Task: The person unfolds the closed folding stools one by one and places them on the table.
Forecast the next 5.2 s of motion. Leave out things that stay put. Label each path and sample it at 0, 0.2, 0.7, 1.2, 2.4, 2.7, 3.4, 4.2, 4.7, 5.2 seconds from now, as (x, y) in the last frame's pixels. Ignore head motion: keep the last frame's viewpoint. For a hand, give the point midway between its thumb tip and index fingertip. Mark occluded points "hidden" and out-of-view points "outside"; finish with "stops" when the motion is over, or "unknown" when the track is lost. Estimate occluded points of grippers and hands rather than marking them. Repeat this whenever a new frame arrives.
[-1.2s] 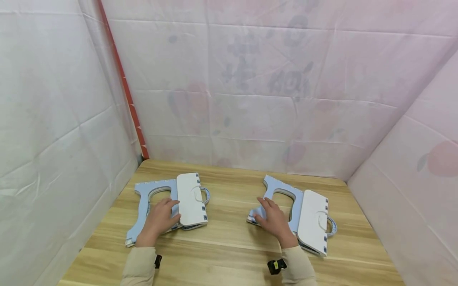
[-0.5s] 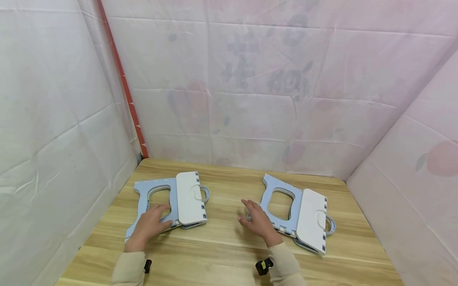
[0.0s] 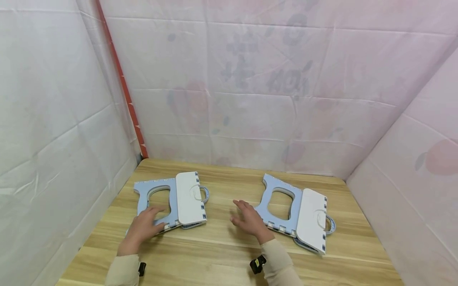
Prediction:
blue and white folding stool: (175, 200) (175, 200) (175, 200) (175, 200) (174, 201) (174, 201) (175, 201) (178, 198) (182, 196) (184, 194)
left hand: (168, 218) (166, 220) (162, 222) (159, 224) (158, 232) (158, 233) (158, 233) (162, 230) stops
right hand: (239, 212) (237, 211) (230, 208) (223, 206) (208, 214) (206, 214) (205, 215) (209, 212) (213, 211) (213, 207)

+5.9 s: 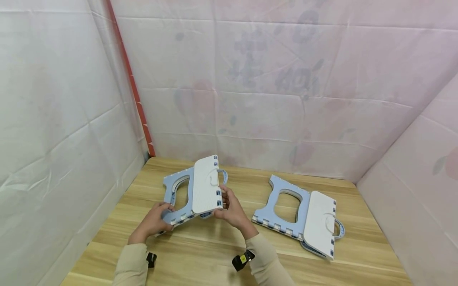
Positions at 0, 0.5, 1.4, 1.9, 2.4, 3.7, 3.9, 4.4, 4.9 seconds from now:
blue and white folding stool: (192, 191) (194, 189) (194, 189) (196, 188) (199, 185) (201, 182) (202, 181) stops
left hand: (178, 225) (180, 223) (180, 223) (184, 221) (189, 219) (194, 216) (196, 215) (200, 213) (203, 211)
right hand: (223, 200) (226, 198) (225, 197) (225, 193) (224, 190) (217, 182) (216, 180) (214, 177) (212, 174)

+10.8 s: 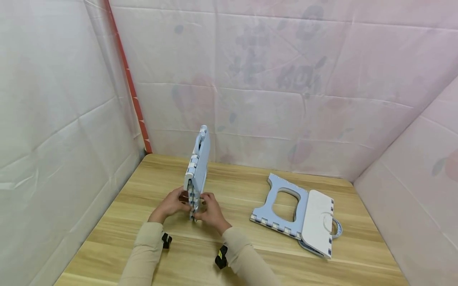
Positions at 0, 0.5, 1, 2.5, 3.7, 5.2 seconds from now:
right hand: (201, 208) (201, 207) (204, 208) (217, 207) (221, 206) (227, 206)

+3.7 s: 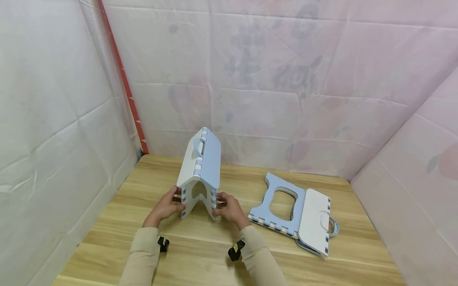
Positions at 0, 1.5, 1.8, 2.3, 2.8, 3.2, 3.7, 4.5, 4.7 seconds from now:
left hand: (190, 203) (188, 200) (188, 199) (187, 198) (187, 197) (187, 198) (183, 191) (184, 182) (186, 182)
right hand: (218, 206) (224, 206) (224, 207) (225, 206) (223, 206) (224, 206) (229, 197) (228, 184) (227, 182)

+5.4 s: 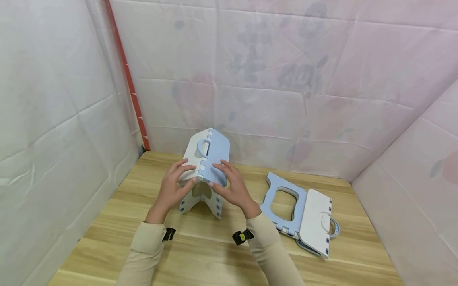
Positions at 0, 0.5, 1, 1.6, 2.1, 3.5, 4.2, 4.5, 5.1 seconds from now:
left hand: (201, 176) (203, 176) (203, 176) (204, 177) (202, 178) (194, 177) (213, 188) (222, 192) (240, 199)
right hand: (218, 176) (213, 176) (214, 175) (214, 176) (211, 177) (212, 177) (234, 186) (241, 189) (254, 194)

